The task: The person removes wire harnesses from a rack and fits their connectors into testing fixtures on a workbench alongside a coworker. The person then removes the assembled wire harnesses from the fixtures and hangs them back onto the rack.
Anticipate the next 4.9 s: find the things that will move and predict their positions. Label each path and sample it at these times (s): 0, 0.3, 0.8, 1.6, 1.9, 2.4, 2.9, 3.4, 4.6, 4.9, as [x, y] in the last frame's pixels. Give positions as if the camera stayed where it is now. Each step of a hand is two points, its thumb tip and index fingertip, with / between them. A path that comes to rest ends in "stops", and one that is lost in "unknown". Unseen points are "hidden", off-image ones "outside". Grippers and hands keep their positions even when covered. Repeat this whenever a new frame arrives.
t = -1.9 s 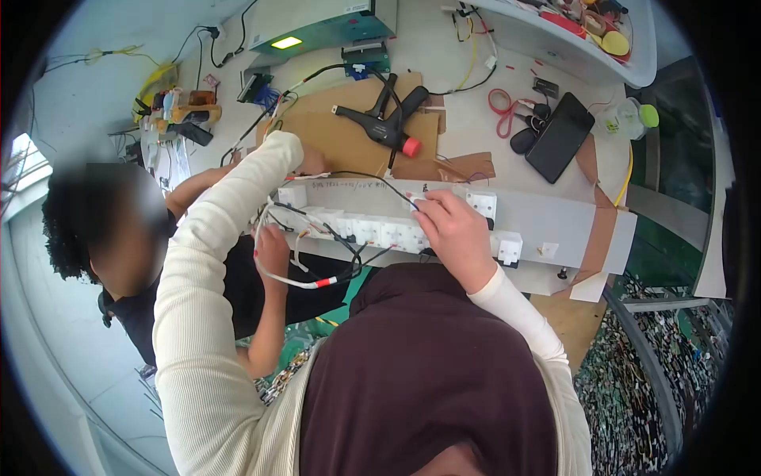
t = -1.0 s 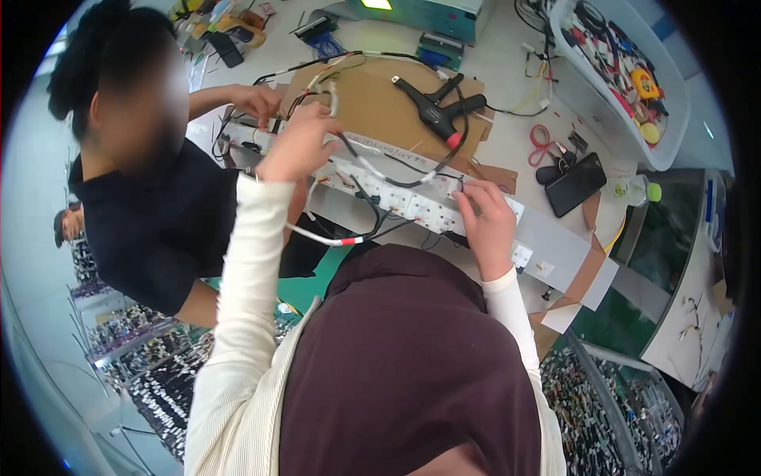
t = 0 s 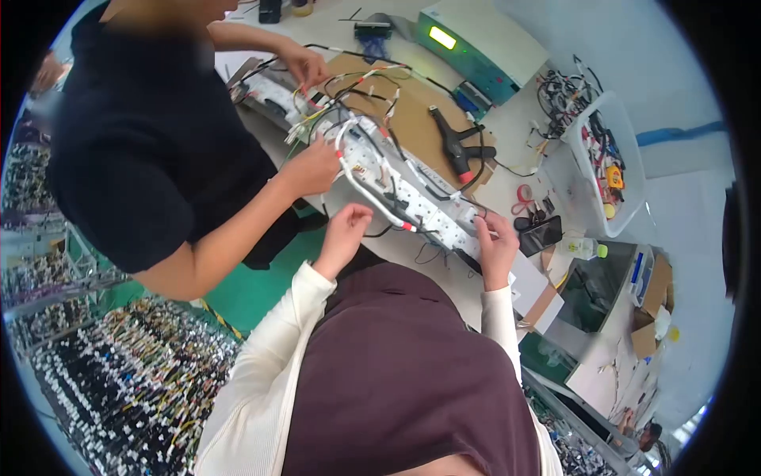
black wire harness with white connectors: [360, 129] [365, 124] [361, 126] [343, 151] [349, 173] [272, 314] [240, 382] [329, 258] outside outside
left hand: [368, 217]/[367, 215] [393, 232]/[393, 226] [367, 214]/[368, 208] [316, 166]/[320, 185] [346, 186]/[336, 194] [297, 353]/[292, 328] [259, 379]/[268, 369] [318, 322]/[324, 291] outside outside
right hand: [479, 220]/[483, 215] [480, 220]/[483, 217] [523, 301]/[538, 296] [480, 193]/[475, 183] [477, 238]/[494, 212] [448, 274]/[441, 245] [440, 414]/[441, 396] [409, 285]/[419, 283] outside outside

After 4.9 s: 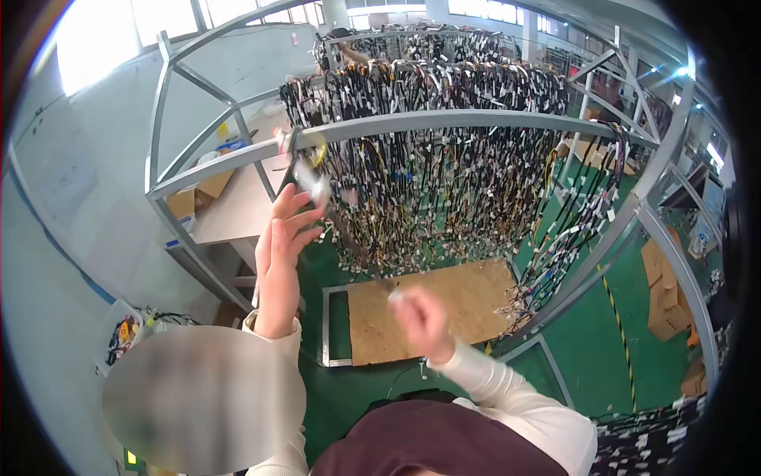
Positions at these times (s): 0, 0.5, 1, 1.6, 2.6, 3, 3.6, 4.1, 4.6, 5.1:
black wire harness with white connectors: [323, 208] [335, 280] [414, 222] [590, 193] hidden hidden hidden hidden hidden hidden
black wire harness with white and blue connectors: hidden hidden hidden hidden hidden hidden outside [139, 443] [152, 438] [143, 454]
left hand: [279, 213]/[290, 191] [292, 164]/[315, 188] [388, 74]/[418, 111] [302, 339]/[319, 335] outside unknown
right hand: [403, 294]/[397, 297] [405, 197]/[386, 176] [440, 216]/[414, 230] [553, 142]/[591, 147] [217, 426]/[210, 423] outside unknown

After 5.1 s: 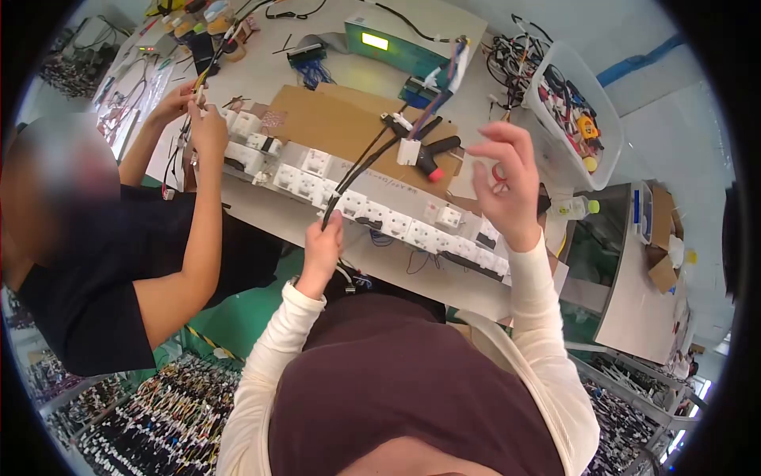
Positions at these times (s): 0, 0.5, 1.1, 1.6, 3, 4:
black wire harness with white and blue connectors: [398, 131] [371, 132] [297, 181] [263, 188] [350, 151] [354, 156]
left hand: [336, 210]/[331, 235] [307, 215]/[303, 239] [295, 291]/[290, 309] [295, 294]/[287, 311] [304, 143]/[303, 175] [310, 225]/[309, 215]
right hand: [462, 156]/[473, 144] [383, 157]/[385, 166] [276, 189]/[278, 172] [275, 192]/[271, 183] [429, 212]/[441, 188] [334, 232]/[322, 230]

